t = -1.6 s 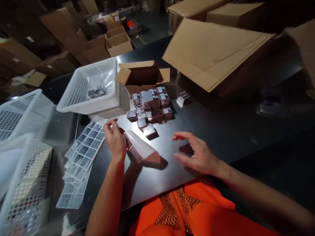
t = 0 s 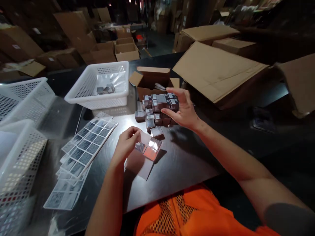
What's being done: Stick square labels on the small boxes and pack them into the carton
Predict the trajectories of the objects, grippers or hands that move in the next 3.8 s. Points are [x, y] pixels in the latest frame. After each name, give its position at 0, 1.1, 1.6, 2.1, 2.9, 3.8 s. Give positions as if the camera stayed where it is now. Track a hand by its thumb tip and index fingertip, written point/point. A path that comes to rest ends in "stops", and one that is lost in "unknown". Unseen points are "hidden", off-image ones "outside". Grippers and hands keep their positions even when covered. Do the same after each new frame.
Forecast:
glossy label sheet: [145, 155] [151, 162] [144, 166] [145, 167] [156, 168] [161, 163]
square dark label: [160, 87] [166, 136] [166, 124] [164, 122] [175, 112] [171, 125]
small shiny box: [157, 133] [161, 137] [162, 150] [158, 141] [156, 136] [158, 140]
left hand: [141, 132]/[139, 135] [161, 143]/[160, 130] [161, 138]/[163, 134] [154, 126]/[167, 139] [162, 142]/[152, 129] [164, 141]/[157, 129]
right hand: [162, 110]/[163, 94] [168, 133]/[169, 129] [177, 147]/[175, 109] [164, 140]/[171, 114] [178, 114]/[183, 106] [174, 123]/[183, 114]

